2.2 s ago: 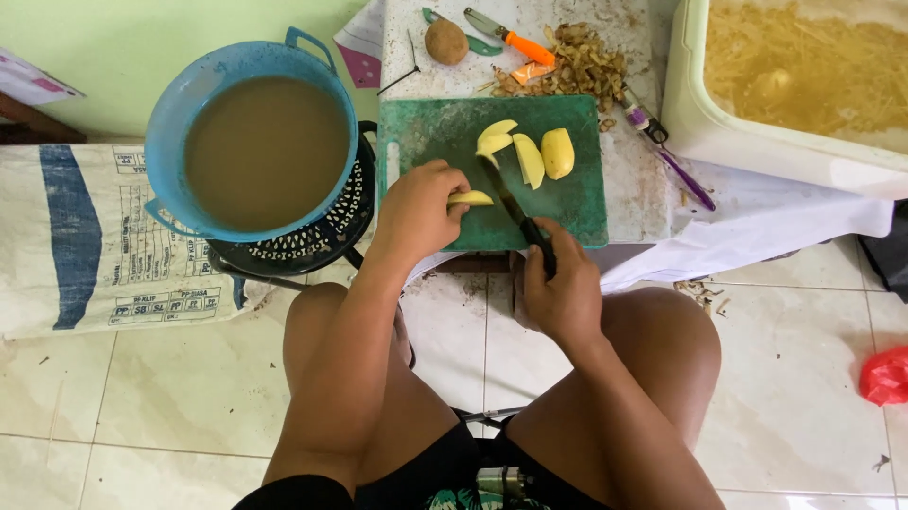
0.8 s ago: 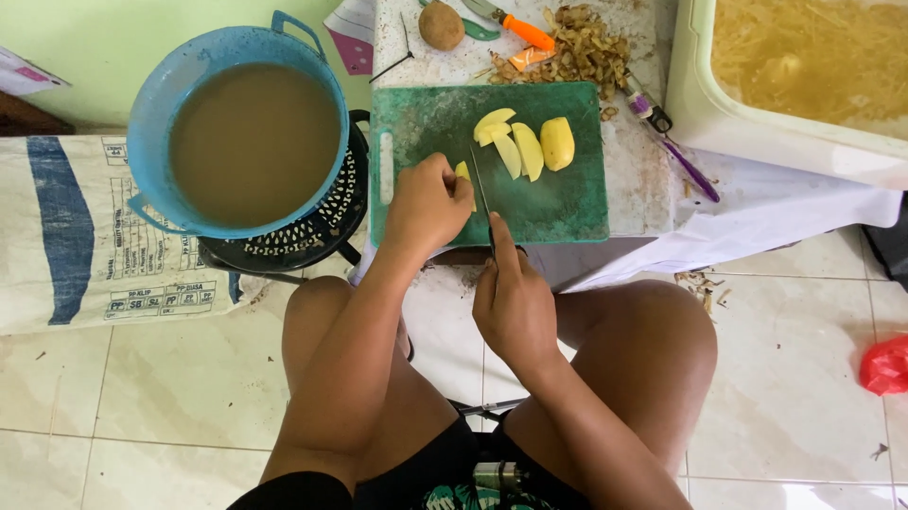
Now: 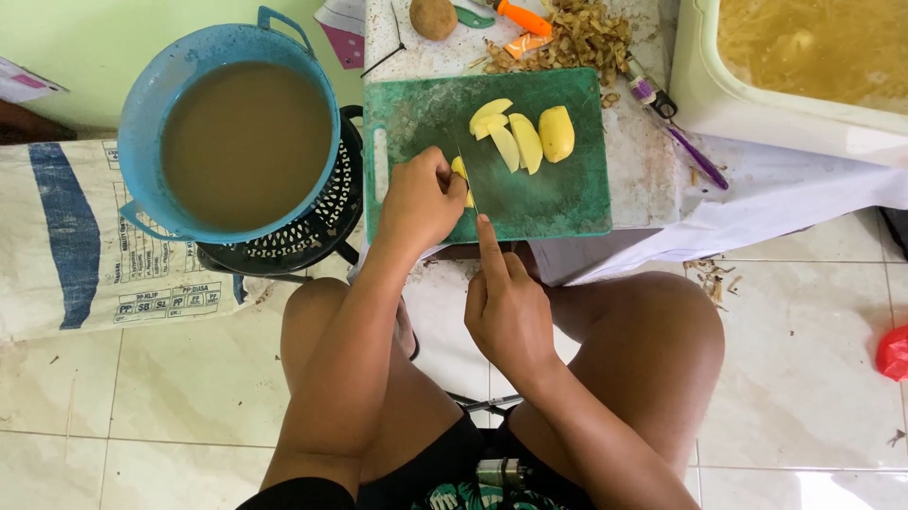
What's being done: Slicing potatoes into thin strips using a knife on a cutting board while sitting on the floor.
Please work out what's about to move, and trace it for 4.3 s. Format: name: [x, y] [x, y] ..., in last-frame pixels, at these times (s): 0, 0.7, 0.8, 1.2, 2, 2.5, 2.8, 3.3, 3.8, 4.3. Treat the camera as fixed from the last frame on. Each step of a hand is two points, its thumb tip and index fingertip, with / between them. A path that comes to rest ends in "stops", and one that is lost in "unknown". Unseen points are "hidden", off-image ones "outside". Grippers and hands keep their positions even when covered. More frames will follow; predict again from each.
black-handled kitchen knife: [474, 201] [472, 193] [473, 199] [471, 191] [469, 190] [471, 197] [470, 197] [479, 234] [485, 246] [534, 220]
right hand: [491, 274]/[482, 217] [488, 267]/[481, 212] [489, 275]/[483, 216] [482, 261]/[480, 204] [480, 259]/[477, 203] [483, 267]/[480, 214] [482, 266]/[479, 213] [492, 304]/[486, 247] [501, 315]/[494, 259] [552, 262]/[545, 218]

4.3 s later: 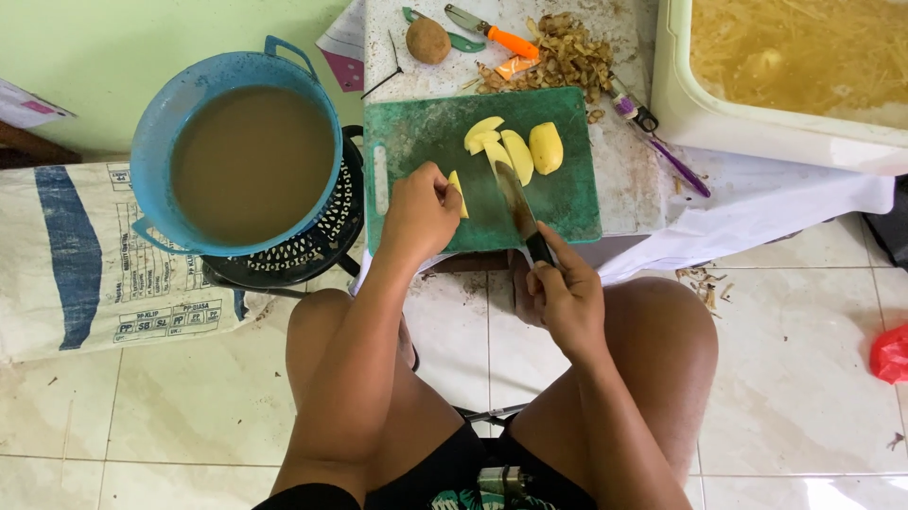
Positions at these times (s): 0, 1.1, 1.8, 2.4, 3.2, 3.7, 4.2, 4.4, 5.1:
black-handled kitchen knife: [529, 228] [472, 224] [469, 219] [465, 206] [469, 213] [464, 199] [471, 223] [473, 237] [477, 254]
right hand: [547, 268]/[540, 226] [486, 288]/[478, 236] [482, 285]/[477, 232] [475, 271]/[475, 215] [476, 279]/[475, 228] [470, 262]/[473, 210] [477, 287]/[478, 234] [479, 302]/[478, 247] [486, 330]/[491, 272]

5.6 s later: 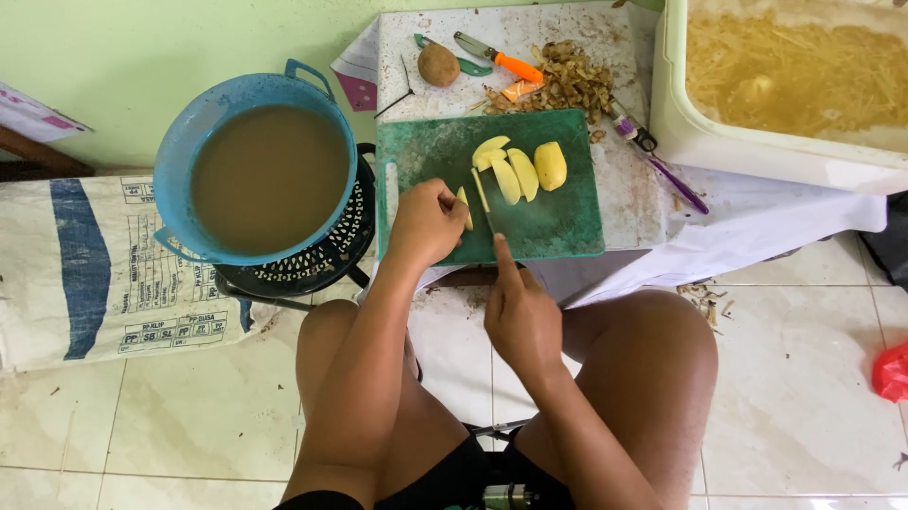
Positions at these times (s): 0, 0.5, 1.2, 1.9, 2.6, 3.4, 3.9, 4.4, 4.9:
black-handled kitchen knife: [491, 225] [542, 236] [555, 267] [483, 236] [477, 235] [473, 229] [473, 225] [478, 237] [474, 219]
thin potato slice: [480, 190] [507, 177] [533, 192] stops
right hand: [504, 285]/[500, 237] [569, 269]/[560, 238] [585, 297]/[572, 268] [497, 293]/[490, 246] [486, 298]/[484, 245] [482, 293]/[482, 240] [484, 291]/[482, 238] [493, 302]/[488, 248] [487, 281]/[484, 228]

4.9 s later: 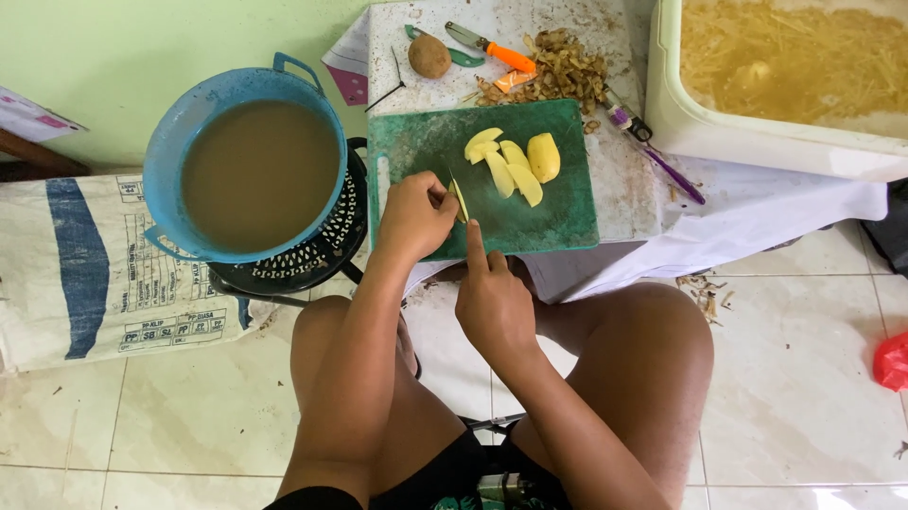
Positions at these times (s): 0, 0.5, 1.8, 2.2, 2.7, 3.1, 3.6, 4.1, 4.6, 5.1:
black-handled kitchen knife: [465, 214] [470, 234] [475, 255] [479, 266] [465, 220] [481, 211] [507, 219] [512, 217] [505, 216] [472, 226]
thin potato slice: hidden hidden hidden hidden [458, 191] [471, 175] [492, 174] [504, 172] [512, 174] [512, 174]
left hand: [445, 199]/[445, 205] [443, 197]/[445, 205] [447, 202]/[447, 204] [447, 203]/[444, 211] [441, 198]/[444, 205] [445, 199]/[446, 204] [438, 199]/[440, 195] [486, 200]/[495, 176] [495, 182]/[494, 149] [441, 201]/[445, 191]
right hand: [480, 276]/[476, 222] [486, 298]/[481, 246] [490, 320]/[486, 266] [492, 333]/[494, 281] [476, 278]/[476, 227] [500, 269]/[490, 218] [521, 257]/[503, 222] [527, 256]/[512, 219] [518, 261]/[503, 219] [485, 272]/[483, 227]

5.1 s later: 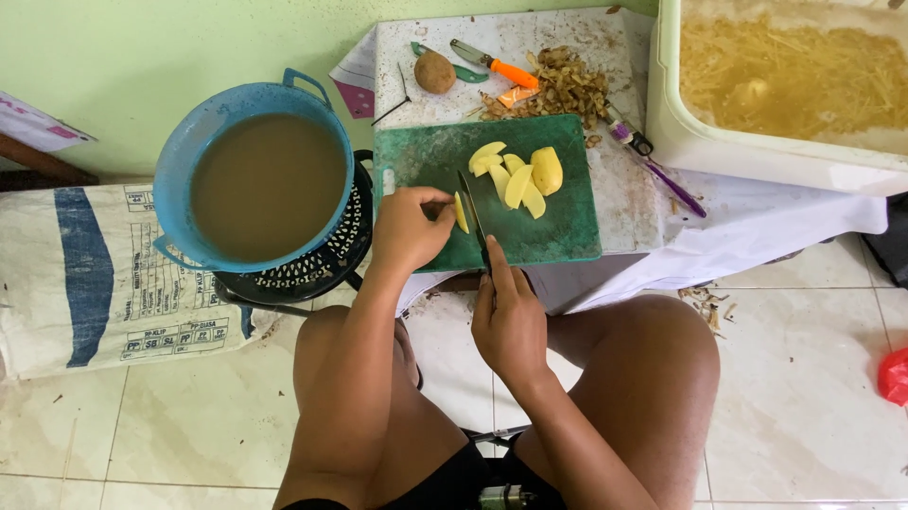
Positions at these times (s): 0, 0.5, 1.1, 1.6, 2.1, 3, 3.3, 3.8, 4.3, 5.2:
right hand: [492, 279]/[491, 235] [486, 288]/[479, 240] [484, 294]/[476, 243] [479, 296]/[473, 243] [479, 297]/[476, 244] [487, 283]/[480, 237] [488, 284]/[481, 236] [487, 289]/[478, 237] [483, 293]/[478, 241] [481, 299]/[478, 244]

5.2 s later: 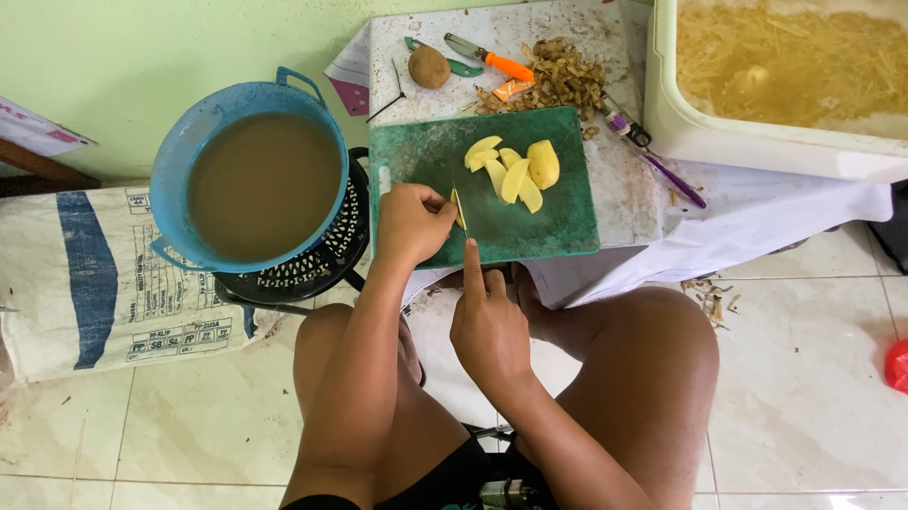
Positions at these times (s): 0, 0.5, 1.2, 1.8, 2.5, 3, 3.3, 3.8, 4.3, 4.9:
black-handled kitchen knife: [465, 231] [464, 223] [462, 230] [463, 233] [475, 275] [471, 253] [500, 226] [545, 212] [532, 232] [511, 229]
thin potato slice: hidden hidden hidden hidden [466, 236] [464, 222] [483, 186] [512, 192] stops
left hand: [442, 208]/[443, 207] [440, 210]/[444, 207] [445, 211]/[448, 208] [446, 210]/[449, 209] [447, 213]/[451, 221] [444, 213]/[449, 210] [449, 211]/[450, 209] [504, 196]/[504, 171] [521, 196]/[515, 175] [453, 216]/[467, 210]
right hand: [475, 298]/[472, 243] [471, 286]/[471, 230] [471, 291]/[469, 239] [470, 296]/[470, 242] [488, 349]/[489, 294] [484, 317]/[479, 265] [519, 280]/[504, 230] [559, 245]/[535, 215] [545, 264]/[520, 234] [522, 268]/[517, 223]

